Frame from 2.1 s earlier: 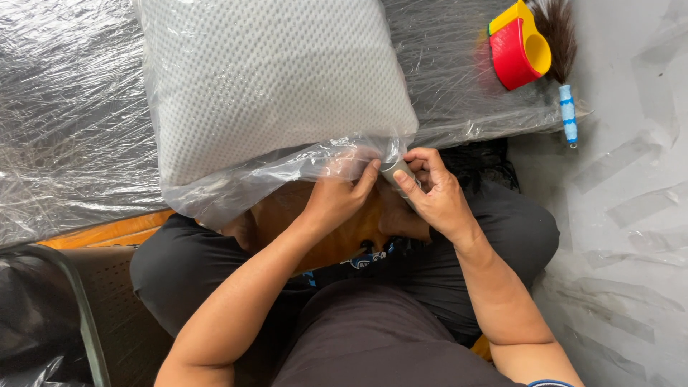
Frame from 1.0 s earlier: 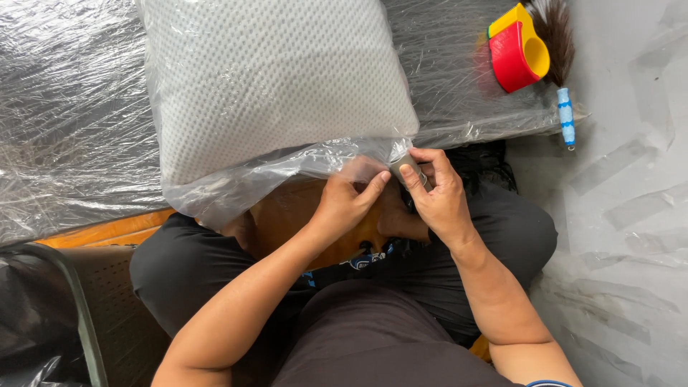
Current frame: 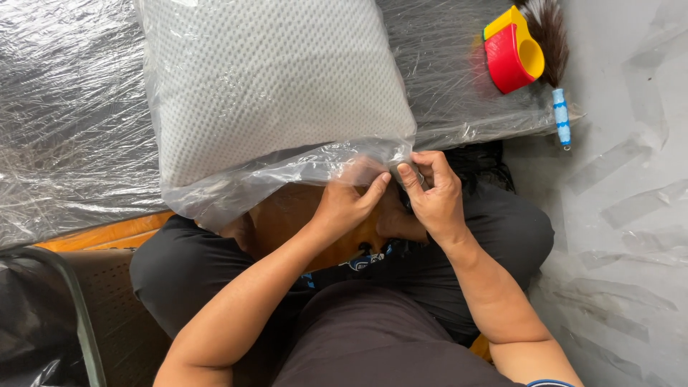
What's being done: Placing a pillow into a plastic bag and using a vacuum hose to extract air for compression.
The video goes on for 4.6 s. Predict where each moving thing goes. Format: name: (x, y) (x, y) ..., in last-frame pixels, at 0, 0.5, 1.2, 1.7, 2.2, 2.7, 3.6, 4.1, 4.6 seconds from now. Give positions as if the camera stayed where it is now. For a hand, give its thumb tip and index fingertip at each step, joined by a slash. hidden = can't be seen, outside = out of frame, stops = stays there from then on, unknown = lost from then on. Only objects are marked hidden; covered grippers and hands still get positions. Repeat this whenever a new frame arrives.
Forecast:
white pillow in clear plastic bag: (273, 77) (274, 77) (274, 76) (273, 75) (272, 75) (270, 70) (260, 59) (257, 56) (254, 57)
gray vacuum hose with nozzle: (409, 175) (410, 177) (410, 175) (408, 177) (408, 177) (398, 193) (397, 205) (390, 206) (387, 205)
left hand: (390, 176)/(392, 172) (391, 179)/(390, 175) (395, 183)/(396, 182) (394, 180)/(385, 167) (394, 178)/(396, 179) (388, 180)/(385, 174) (397, 202)/(406, 199) (369, 188)/(401, 226) (361, 183)/(398, 221)
right hand: (398, 169)/(410, 160) (400, 169)/(415, 165) (400, 172)/(414, 153) (399, 174)/(418, 150) (400, 172)/(421, 152) (396, 161)/(410, 145) (389, 177)/(398, 153) (382, 184)/(382, 174) (384, 174)/(386, 189)

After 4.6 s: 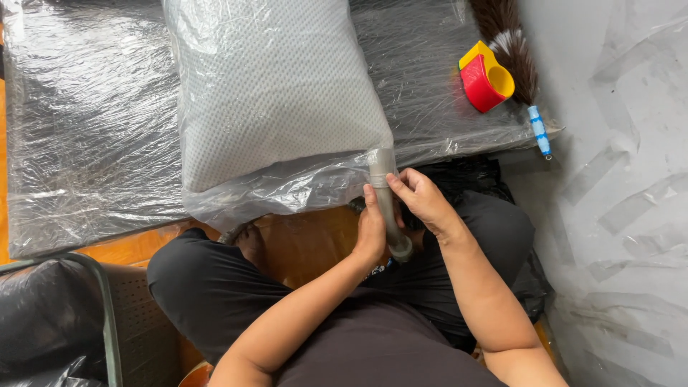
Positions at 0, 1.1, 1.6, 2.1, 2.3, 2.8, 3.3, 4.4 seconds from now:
right hand: (381, 176)/(386, 192) (385, 177)/(390, 188) (388, 186)/(392, 191) (388, 188)/(390, 171) (391, 186)/(390, 167) (388, 179)/(383, 168) (389, 176)/(391, 183) (383, 150)/(360, 171)

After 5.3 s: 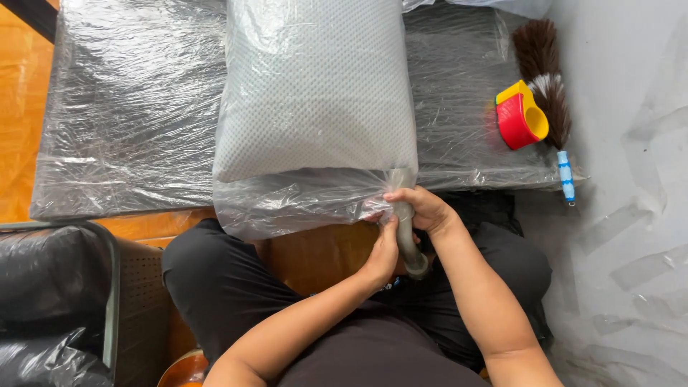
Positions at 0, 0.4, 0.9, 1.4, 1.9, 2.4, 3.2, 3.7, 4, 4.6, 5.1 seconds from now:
white pillow in clear plastic bag: (317, 91) (313, 86) (312, 80) (315, 80) (312, 64) (289, 127) (283, 124) (305, 86) (316, 84) (318, 76) (327, 71)
gray vacuum hose with nozzle: (404, 220) (404, 218) (404, 217) (405, 217) (407, 208) (399, 234) (393, 230) (395, 215) (401, 218) (399, 212) (402, 210)
left hand: (393, 218)/(415, 239) (398, 215)/(393, 223) (303, 188)/(299, 183) (245, 145)/(225, 145) (188, 189)/(168, 172) outside outside outside unknown
right hand: (383, 193)/(384, 195) (385, 194)/(386, 197) (382, 181)/(388, 194) (382, 180)/(393, 192) (390, 171)/(406, 182) (379, 187)/(362, 181) (375, 180)/(362, 175) (379, 175)/(385, 183) (380, 178)/(395, 190) (378, 186)/(384, 189) (379, 187)/(385, 189)

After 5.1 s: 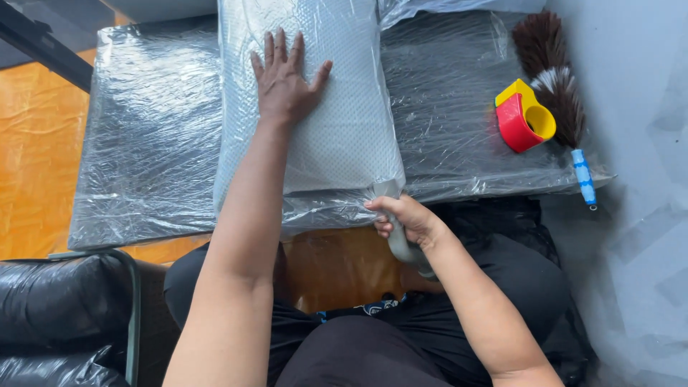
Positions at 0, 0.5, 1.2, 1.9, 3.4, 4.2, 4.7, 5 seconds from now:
gray vacuum hose with nozzle: (397, 229) (392, 228) (390, 226) (389, 226) (388, 224) (387, 217) stops
left hand: (329, 67)/(297, 37) (323, 68)/(293, 41) (323, 72)/(294, 46) (323, 74)/(294, 48) (325, 50)/(292, 28) (339, 53)/(308, 26) stops

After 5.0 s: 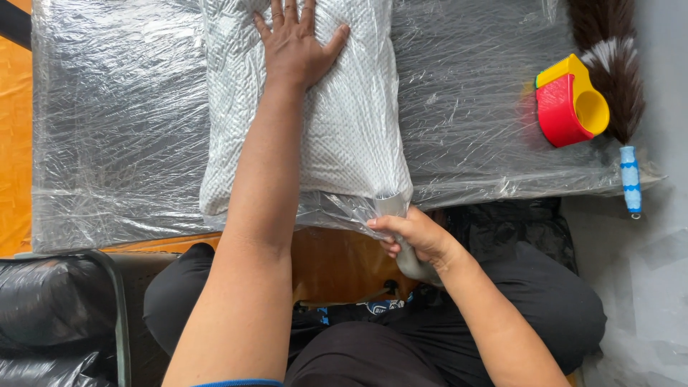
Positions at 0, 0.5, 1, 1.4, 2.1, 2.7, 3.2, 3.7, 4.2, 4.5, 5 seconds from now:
white pillow in clear plastic bag: (303, 81) (304, 81) (303, 78) (301, 80) (296, 81) (295, 68) (285, 62) (289, 89) (282, 84) stops
gray vacuum hose with nozzle: (400, 238) (401, 242) (400, 243) (398, 243) (391, 245) (386, 240) (387, 241) (393, 252) stops
left hand: (345, 28)/outside (345, 30)/outside (343, 33)/outside (343, 34)/outside (339, 36)/(303, 2) (332, 2)/outside (301, 5)/outside (243, 110)/(222, 126) (232, 114)/(223, 132) stops
right hand: (375, 225)/(381, 229) (374, 226)/(382, 233) (374, 226)/(383, 233) (373, 227)/(380, 232) (367, 227)/(373, 231) (364, 224)/(369, 230) (361, 225)/(368, 230) (363, 230)/(372, 237) stops

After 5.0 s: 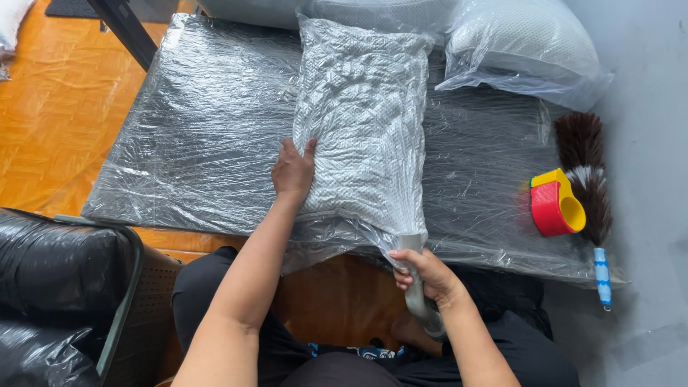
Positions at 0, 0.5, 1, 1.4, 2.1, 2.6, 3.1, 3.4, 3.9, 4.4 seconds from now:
white pillow in clear plastic bag: (360, 127) (359, 125) (360, 115) (359, 116) stops
left hand: (313, 140)/(296, 152) (321, 126)/(296, 104) (395, 70)/(378, 39) (396, 69)/(377, 46) (393, 68)/(372, 46) stops
right hand: (392, 254)/(397, 260) (392, 254)/(399, 264) (392, 254)/(396, 260) (391, 256)/(393, 259) (391, 257)/(390, 260) (391, 258)/(392, 262) (390, 259)/(391, 262) (391, 258)/(386, 257) (390, 259)/(385, 258) (390, 258)/(382, 253)

